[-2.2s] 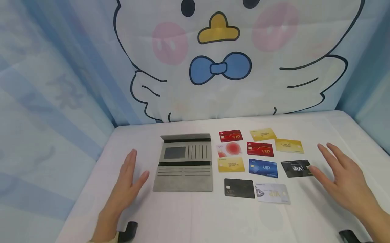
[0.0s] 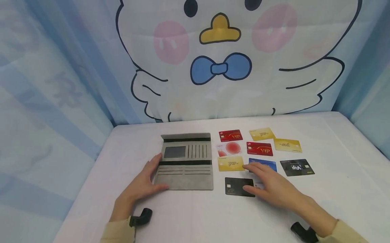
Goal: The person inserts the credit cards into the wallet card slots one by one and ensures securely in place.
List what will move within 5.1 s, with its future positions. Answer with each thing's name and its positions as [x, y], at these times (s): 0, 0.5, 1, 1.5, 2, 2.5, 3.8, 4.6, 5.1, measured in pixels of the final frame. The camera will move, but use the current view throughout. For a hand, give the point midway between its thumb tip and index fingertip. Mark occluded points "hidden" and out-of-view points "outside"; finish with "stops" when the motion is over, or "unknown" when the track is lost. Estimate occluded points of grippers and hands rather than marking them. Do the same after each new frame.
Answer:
plain black VIP card: [239, 187] [239, 187] [239, 187] [239, 186] [239, 185] [239, 186] [228, 177] [215, 169] [210, 166]
right hand: [243, 177] [241, 183] [241, 186] [240, 187] [240, 186] [238, 182] [228, 169] [216, 162] [211, 159]

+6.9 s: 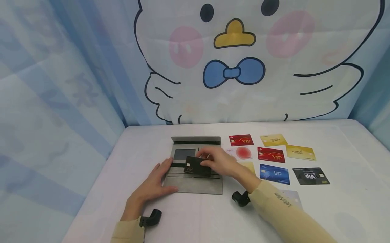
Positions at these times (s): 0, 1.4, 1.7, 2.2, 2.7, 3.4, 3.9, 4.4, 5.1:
plain black VIP card: [198, 166] [183, 166] [182, 166] [182, 168] [182, 169] [180, 171] [180, 174] stops
right hand: [199, 161] [185, 160] [184, 160] [183, 161] [183, 163] [182, 166] [181, 172] stops

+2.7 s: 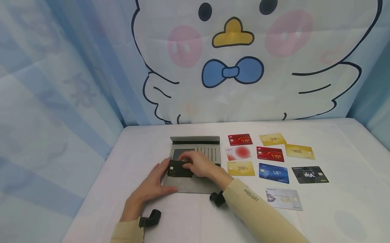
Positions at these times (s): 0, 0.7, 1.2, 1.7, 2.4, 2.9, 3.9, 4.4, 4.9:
right hand: [182, 163] [181, 166] [180, 172] [180, 173] [180, 173] [180, 170] [193, 170] [191, 174] [194, 170]

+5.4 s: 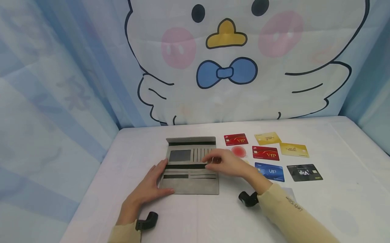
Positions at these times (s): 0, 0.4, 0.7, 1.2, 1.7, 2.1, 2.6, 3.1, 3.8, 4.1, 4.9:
silver VIP card: [280, 197] [280, 197] [280, 197] [280, 197] [280, 197] [280, 197] [279, 194] [279, 194] [278, 193] [277, 189] [264, 180]
right hand: [205, 165] [217, 167] [230, 170] [252, 175] [266, 188] [269, 193] [271, 192] [275, 192] [275, 186] [274, 182] [262, 172]

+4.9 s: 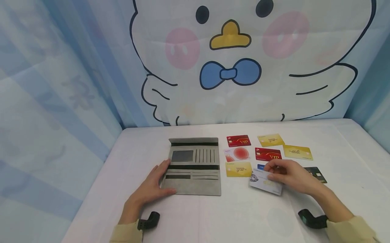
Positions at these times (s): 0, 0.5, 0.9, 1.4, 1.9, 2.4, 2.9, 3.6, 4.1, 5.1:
silver VIP card: [266, 182] [252, 177] [244, 175] [227, 170] [211, 168] [198, 166] [186, 163] [179, 163] [179, 167] [178, 172]
right hand: [264, 174] [251, 169] [244, 166] [228, 163] [213, 161] [199, 159] [189, 157] [183, 156] [182, 161] [179, 172]

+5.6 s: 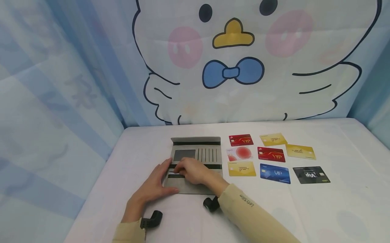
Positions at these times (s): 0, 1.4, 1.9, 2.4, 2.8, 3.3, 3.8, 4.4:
right hand: [179, 172] [190, 171] stops

